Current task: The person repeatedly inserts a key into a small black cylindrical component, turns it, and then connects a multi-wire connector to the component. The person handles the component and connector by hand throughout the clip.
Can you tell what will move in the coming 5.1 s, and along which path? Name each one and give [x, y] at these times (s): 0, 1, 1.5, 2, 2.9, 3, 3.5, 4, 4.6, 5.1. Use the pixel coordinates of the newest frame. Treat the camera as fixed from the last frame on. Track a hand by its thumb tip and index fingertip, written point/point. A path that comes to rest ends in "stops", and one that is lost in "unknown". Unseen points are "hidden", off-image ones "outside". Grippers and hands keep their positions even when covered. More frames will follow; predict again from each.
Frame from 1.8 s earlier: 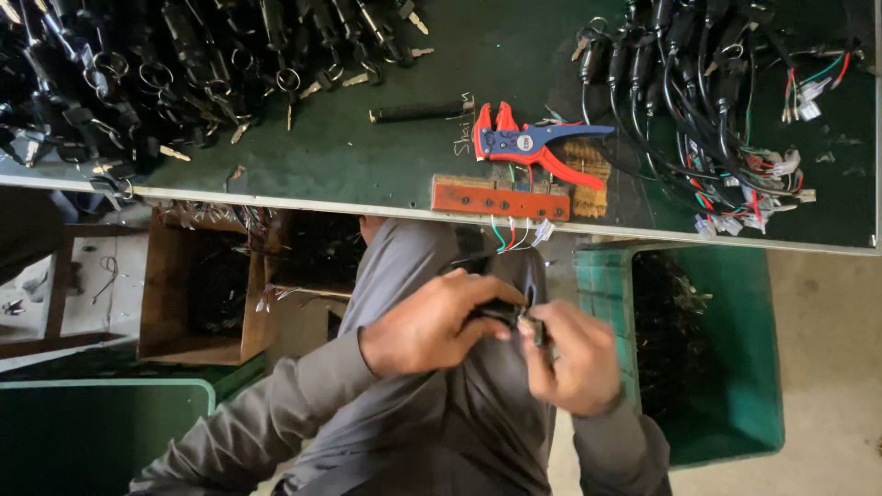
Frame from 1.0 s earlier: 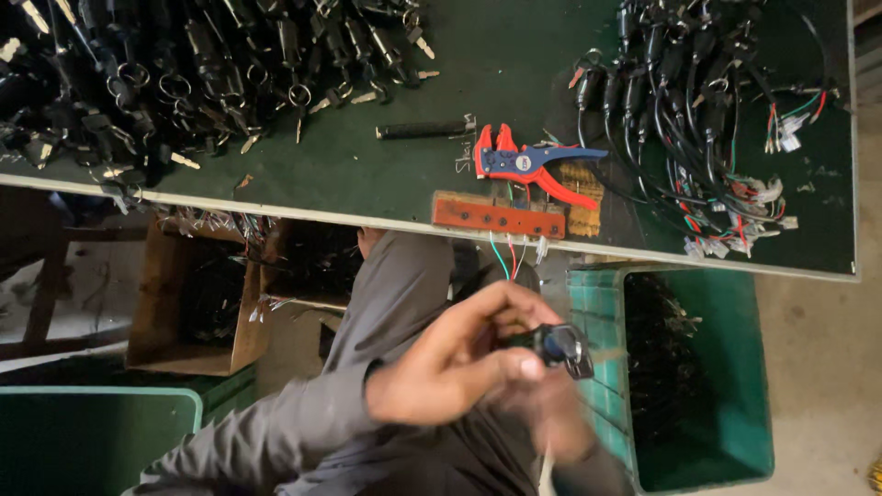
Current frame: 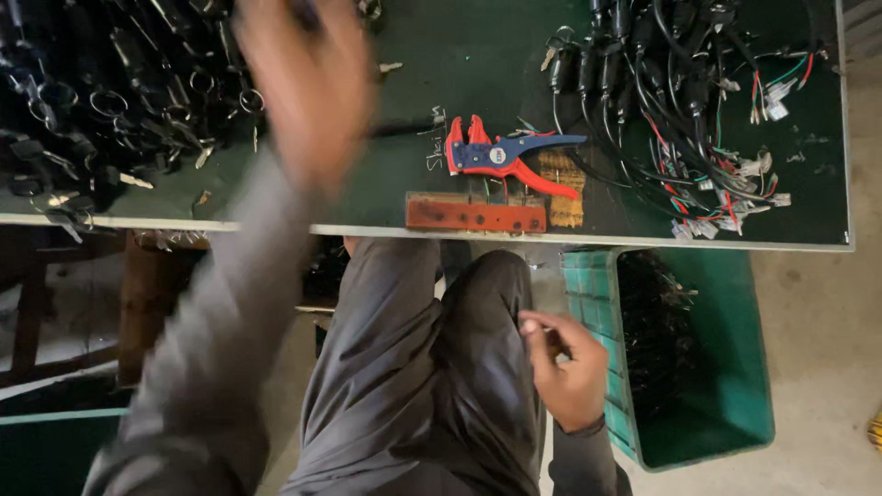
black ignition switch with cable: hidden [416, 331] [440, 297] [436, 308] [436, 312] [441, 310] [438, 297] [435, 263] [439, 258] [448, 260]
right hand: [528, 322]/[527, 308] [595, 298]/[566, 302] [498, 325]/[480, 335] [503, 317]/[502, 307] [497, 338]/[494, 318] [495, 331]/[497, 314] [483, 297]/[481, 296] [494, 252]/[506, 255] [503, 252]/[508, 244] [507, 247]/[512, 251]

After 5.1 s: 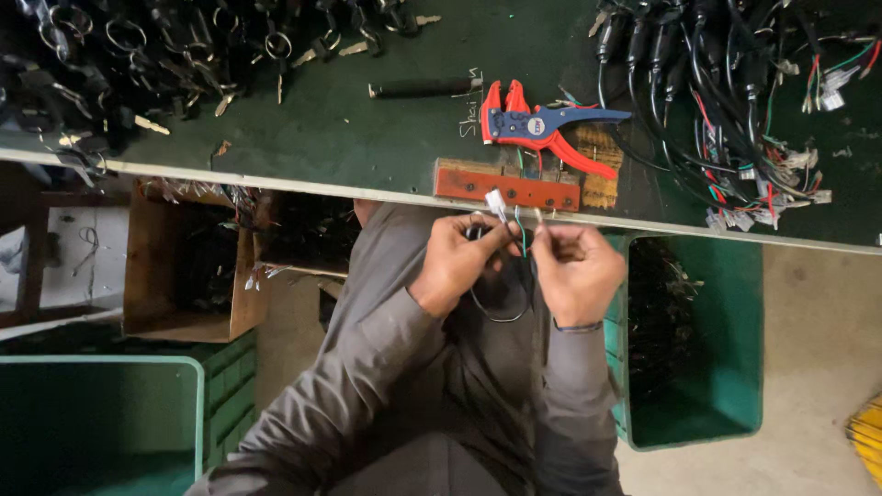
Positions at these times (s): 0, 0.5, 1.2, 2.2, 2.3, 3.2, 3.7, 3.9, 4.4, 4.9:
black ignition switch with cable: [475, 236] [475, 235] [475, 230] [478, 232] [477, 232] [494, 252] [503, 311] [508, 306] [482, 283] [494, 284]
black-headed keys on a ring: hidden hidden hidden hidden hidden hidden [538, 315] [548, 319] [611, 324] [590, 314]
left hand: [512, 227]/[515, 238] [507, 224]/[509, 232] [509, 220]/[510, 230] [512, 216]/[513, 229] [514, 217]/[513, 230] [523, 265]/[527, 242] [515, 340]/[537, 303] [519, 338]/[533, 307] [507, 320]/[524, 287] [518, 309]/[539, 274]
right hand: [539, 226]/[544, 231] [535, 226]/[541, 231] [555, 214]/[557, 215] [553, 232]/[554, 232] [551, 233]/[551, 235] [526, 225]/[515, 227] [540, 318]/[544, 311] [534, 329]/[543, 312] [590, 327]/[595, 310] [572, 308]/[585, 298]

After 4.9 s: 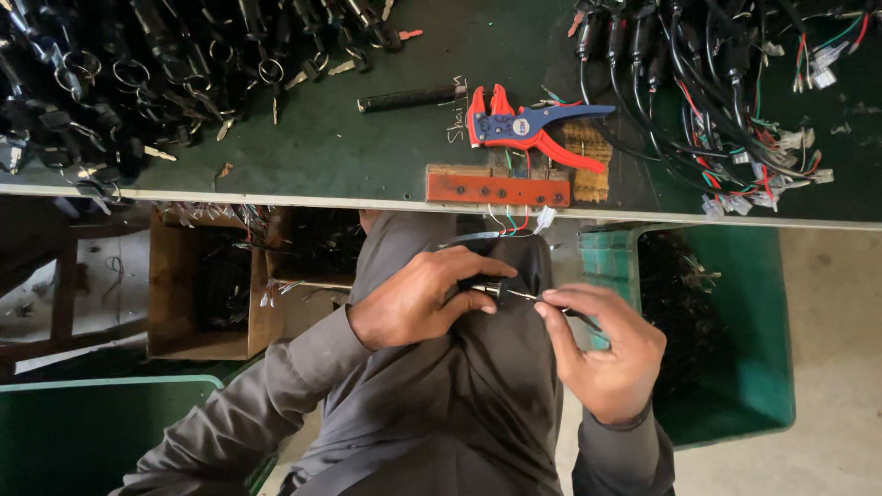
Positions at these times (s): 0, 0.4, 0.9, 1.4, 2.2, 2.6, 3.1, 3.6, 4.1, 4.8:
black ignition switch with cable: [475, 287] [487, 294] [507, 298] [496, 314] [491, 291] [690, 312] outside hidden hidden hidden
black ignition switch with cable: hidden hidden hidden hidden hidden hidden hidden outside [478, 366] [442, 266]
black-headed keys on a ring: [562, 309] [555, 309] [541, 308] [534, 320] [512, 290] hidden hidden hidden hidden hidden
left hand: [493, 308]/[511, 272] [495, 318]/[513, 281] [504, 330]/[531, 291] [513, 347]/[527, 304] [503, 322]/[510, 273] [450, 262]/[471, 236] unknown
right hand: [545, 304]/[555, 293] [534, 304]/[544, 296] [538, 311]/[538, 323] [555, 244]/[543, 240] [545, 274]/[530, 246] [750, 297]/[752, 289] [462, 318]/[456, 315] [467, 322]/[458, 316] [652, 285]/[604, 275] [526, 290]/[521, 278]

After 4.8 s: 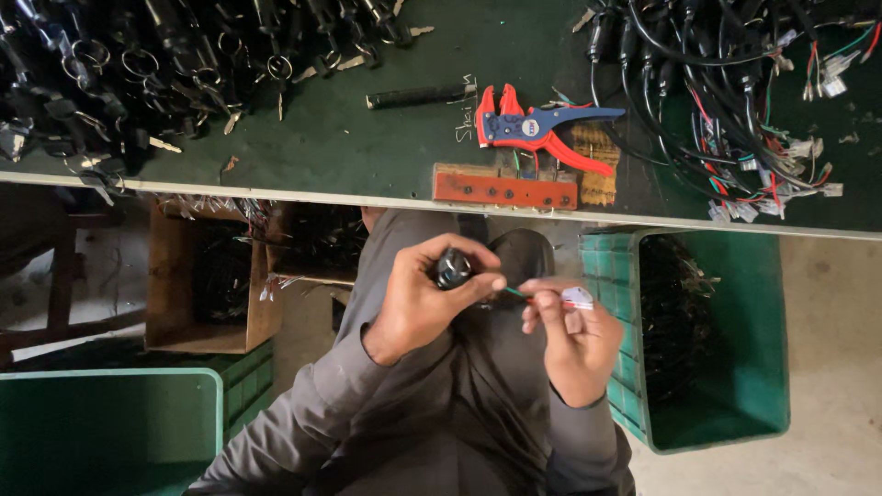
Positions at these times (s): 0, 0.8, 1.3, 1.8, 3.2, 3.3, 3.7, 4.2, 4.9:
black ignition switch with cable: [455, 270] [466, 282] [468, 289] [467, 280] [453, 237] [451, 237] [450, 237] [460, 233] [457, 255]
left hand: [496, 280]/[494, 265] [502, 295]/[510, 276] [509, 299]/[509, 283] [508, 287]/[506, 287] [484, 226]/[483, 223] [484, 228]/[482, 224] [484, 225]/[479, 221] [489, 218]/[482, 215] [498, 252]/[491, 251]
right hand: [538, 296]/[534, 283] [529, 307]/[531, 297] [517, 323]/[516, 300] [517, 297]/[509, 294] [511, 232]/[520, 236] [508, 229]/[517, 234] [519, 236]/[534, 228] [524, 232]/[537, 225] [508, 265]/[501, 260]

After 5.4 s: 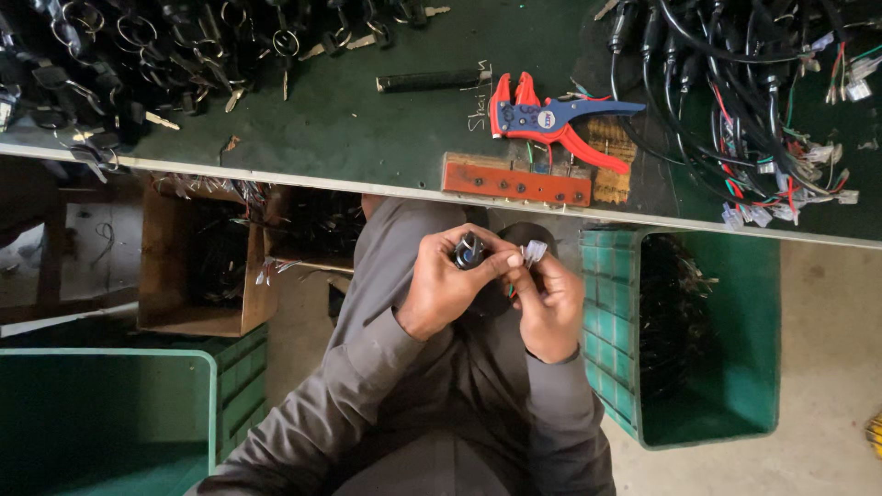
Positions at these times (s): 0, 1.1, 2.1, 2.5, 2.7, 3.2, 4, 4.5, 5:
black ignition switch with cable: [469, 252] [460, 227] [506, 234] [501, 230] [497, 226] [483, 234] [479, 223] stops
left hand: [512, 255]/[508, 256] [497, 221]/[494, 216] [540, 228]/[531, 213] [537, 230]/[533, 216] [537, 228]/[533, 215] [519, 231]/[512, 251] [517, 220]/[518, 237] stops
right hand: [512, 262]/[506, 261] [518, 218]/[518, 235] [545, 236]/[546, 237] [549, 231]/[553, 229] [544, 229]/[553, 229] [547, 220]/[555, 216] [557, 190]/[562, 186] [554, 221]/[554, 227] [557, 218]/[556, 219]

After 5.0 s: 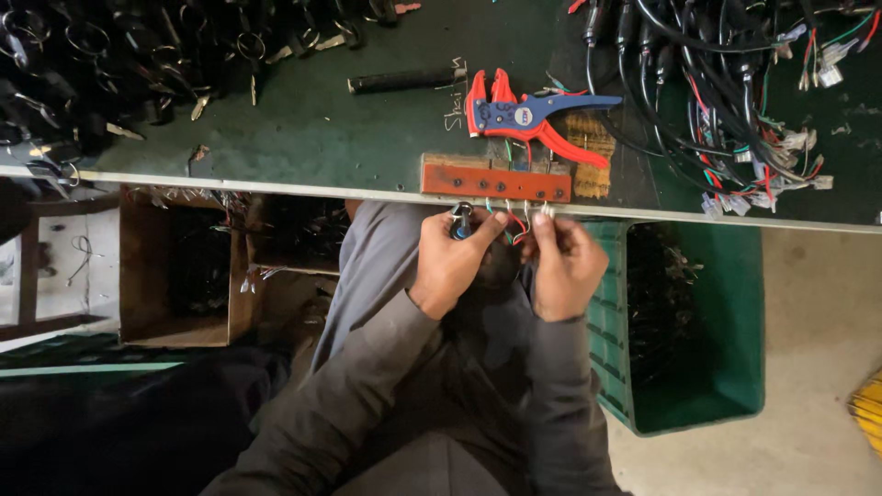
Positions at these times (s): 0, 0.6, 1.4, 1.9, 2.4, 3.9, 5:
black ignition switch with cable: [462, 223] [459, 221] [513, 321] [510, 320] [505, 320] [844, 241] hidden
left hand: [502, 215]/[500, 231] [496, 214]/[496, 216] [504, 335]/[524, 306] [505, 344]/[497, 320] [508, 344]/[507, 315] [517, 325]/[467, 305] outside
right hand: [540, 215]/[539, 217] [510, 223]/[507, 213] [546, 291]/[525, 291] [529, 343]/[541, 324] [543, 348]/[542, 325] [865, 269]/[847, 270] [577, 310]/[564, 300]

